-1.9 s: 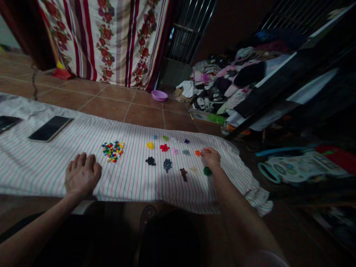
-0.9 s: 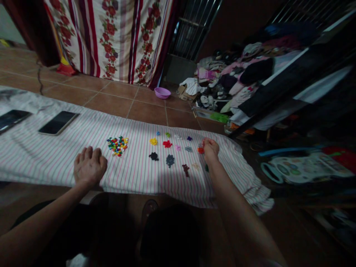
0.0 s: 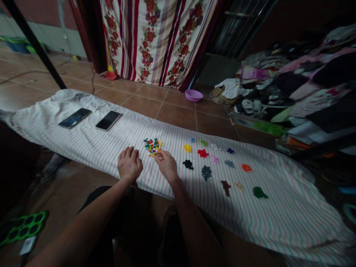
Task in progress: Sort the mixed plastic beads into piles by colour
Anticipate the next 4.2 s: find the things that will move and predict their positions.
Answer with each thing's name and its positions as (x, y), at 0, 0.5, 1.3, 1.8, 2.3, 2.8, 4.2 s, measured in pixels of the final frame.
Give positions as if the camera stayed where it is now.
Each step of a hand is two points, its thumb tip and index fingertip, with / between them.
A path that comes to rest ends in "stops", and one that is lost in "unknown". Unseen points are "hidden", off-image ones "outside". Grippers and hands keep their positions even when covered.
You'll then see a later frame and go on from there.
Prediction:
red plastic bead: hidden (155, 151) (159, 153) (161, 154) (161, 154) (204, 147) (206, 154)
right hand: (155, 157)/(156, 154) (155, 156)/(155, 155) (160, 157)/(158, 155) (160, 157)/(160, 154) (160, 158)/(158, 155) (205, 149)/(202, 146) (210, 156)/(205, 152)

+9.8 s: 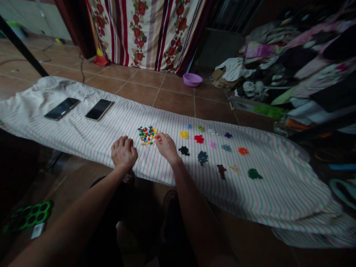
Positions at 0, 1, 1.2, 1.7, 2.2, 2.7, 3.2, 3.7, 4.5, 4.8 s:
red plastic bead: hidden hidden hidden hidden (149, 137) (149, 136) (147, 133) (157, 130) (203, 137) (203, 139)
right hand: (157, 140)/(155, 138) (150, 139)/(148, 138) (150, 138)/(149, 139) (150, 138)/(150, 139) (149, 137)/(148, 139) (150, 137)/(148, 139) (149, 134)/(148, 135) (159, 132)/(157, 131) (206, 139)/(203, 137) (207, 141)/(203, 138)

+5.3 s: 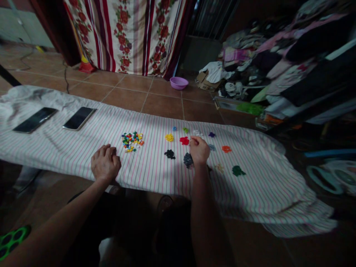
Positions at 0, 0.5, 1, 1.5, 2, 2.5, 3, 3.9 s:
red plastic bead: hidden hidden hidden hidden (129, 137) (129, 137) (133, 133) (154, 132)
right hand: (193, 141)/(191, 138) (185, 138)/(182, 136) (145, 139)/(138, 136) (134, 139)/(130, 140) (130, 138)/(129, 139) (130, 137)/(129, 137) (134, 135)/(131, 134) (157, 133)/(151, 131)

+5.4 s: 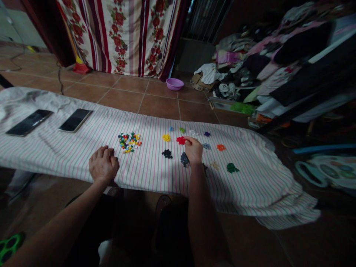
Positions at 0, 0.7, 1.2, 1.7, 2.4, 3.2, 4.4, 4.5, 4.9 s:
orange plastic bead: (140, 144) (140, 144) (140, 144) (140, 144) (139, 142) (140, 141) (183, 144) (186, 146) (195, 147)
right hand: (188, 142)/(183, 138) (187, 142)/(182, 138) (186, 141)/(182, 138) (167, 137)/(162, 134) (142, 144)/(138, 142) (141, 142)/(139, 141) (185, 148)/(181, 145) (187, 150)/(184, 146) (196, 150)/(194, 146)

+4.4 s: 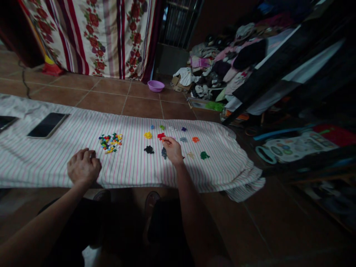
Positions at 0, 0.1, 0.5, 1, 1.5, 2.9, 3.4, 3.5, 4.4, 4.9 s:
orange plastic bead: (162, 139) (165, 140) (172, 140) (198, 142) (199, 140) hidden hidden hidden hidden hidden
left hand: (94, 158)/(95, 152) (94, 157)/(95, 153) (92, 151)/(91, 151) (93, 151)/(90, 151) (94, 149)/(90, 150) (91, 151)/(90, 150) stops
right hand: (164, 142)/(161, 140) (166, 144)/(164, 141) (173, 143)/(172, 140) (199, 144)/(197, 142) (203, 142)/(200, 140) (132, 143)/(128, 141) (122, 146)/(121, 144) (122, 146)/(121, 144) (123, 144)/(124, 144) (125, 145)/(124, 143)

